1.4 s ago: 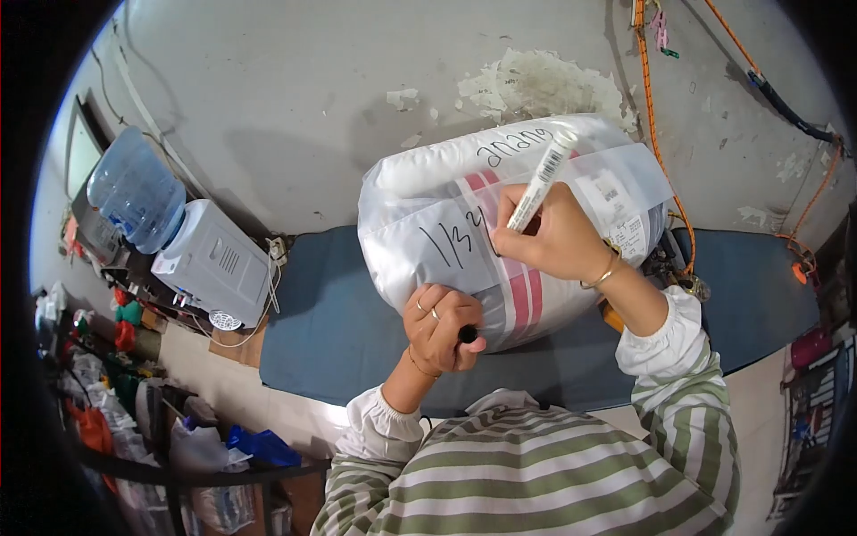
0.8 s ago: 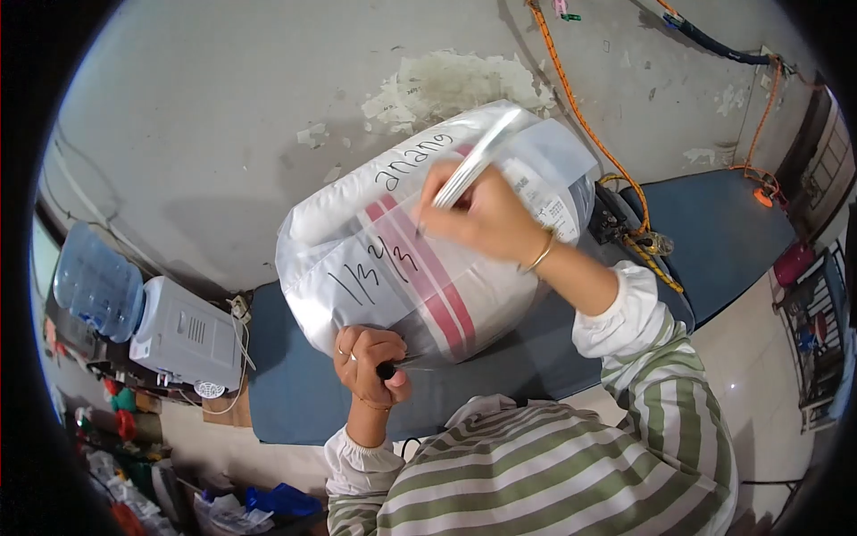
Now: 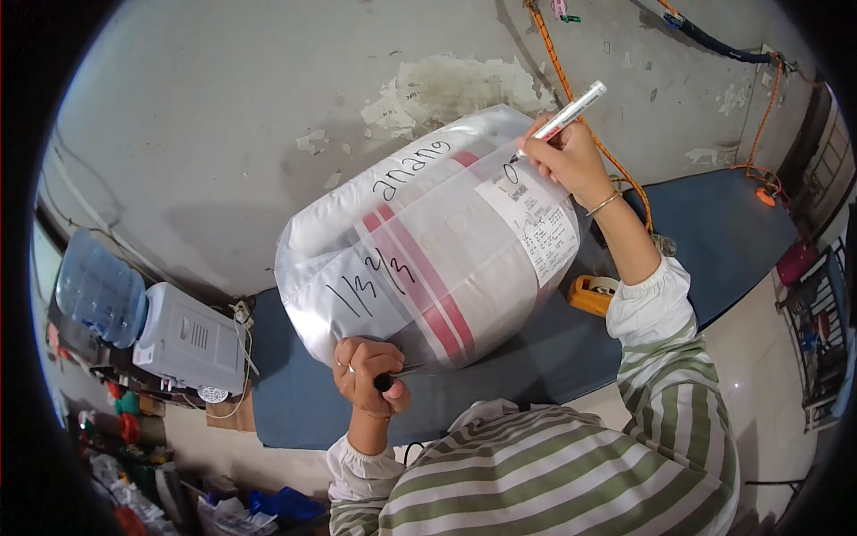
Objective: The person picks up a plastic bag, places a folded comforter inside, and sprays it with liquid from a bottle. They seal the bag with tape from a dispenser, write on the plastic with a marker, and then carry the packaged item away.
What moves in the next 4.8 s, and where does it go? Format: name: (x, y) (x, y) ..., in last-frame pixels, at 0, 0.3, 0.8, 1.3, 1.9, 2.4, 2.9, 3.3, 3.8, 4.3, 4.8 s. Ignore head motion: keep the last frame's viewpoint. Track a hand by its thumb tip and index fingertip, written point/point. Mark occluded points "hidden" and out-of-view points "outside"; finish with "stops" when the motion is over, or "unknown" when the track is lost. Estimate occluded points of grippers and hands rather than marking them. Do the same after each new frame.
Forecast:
comforter packed in plastic bag: (429, 245) (428, 244) (427, 243) (436, 247) (436, 247) (436, 247) (436, 247) (436, 247) (440, 257) (500, 345) outside
white marker pen: (560, 121) (560, 122) (580, 126) (522, 307) (511, 351) (617, 274) (588, 260) (600, 254) (656, 246) hidden hidden
black marker cap: (384, 382) (383, 382) (374, 366) (459, 348) (516, 338) (555, 330) hidden hidden hidden hidden hidden
right hand: (519, 148)/(528, 150) (523, 148)/(533, 151) (540, 141)/(547, 145) (485, 306)/(494, 304) (453, 379)/(458, 360) (577, 310)/(574, 300) (584, 277)/(590, 264) (600, 297)/(597, 280) (615, 195)/(612, 197) (624, 236)/(638, 244) outside

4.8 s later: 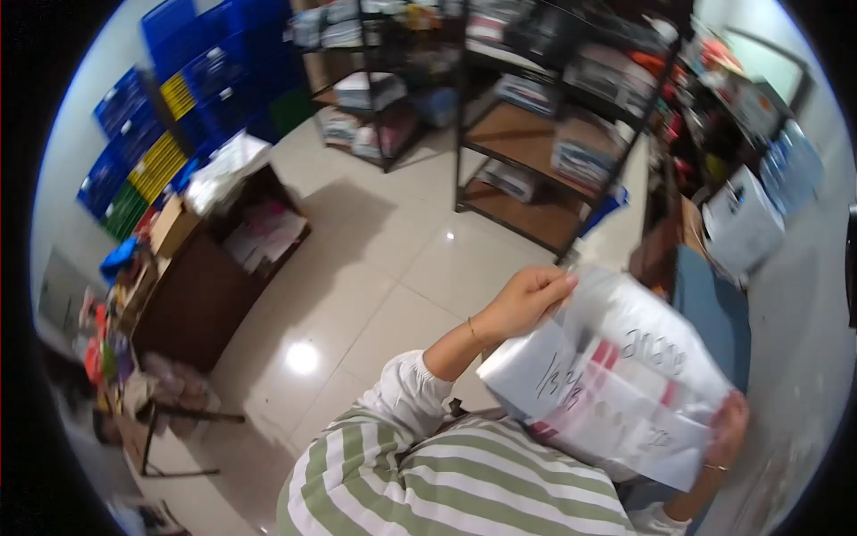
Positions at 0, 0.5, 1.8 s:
comforter packed in plastic bag: (616, 375) (376, 269) (234, 277)
left hand: (591, 286)/(574, 316) (293, 244)/(298, 263) (187, 279)/(191, 285)
right hand: (736, 394)/(731, 407) (432, 212)/(433, 218) (237, 234)/(241, 233)

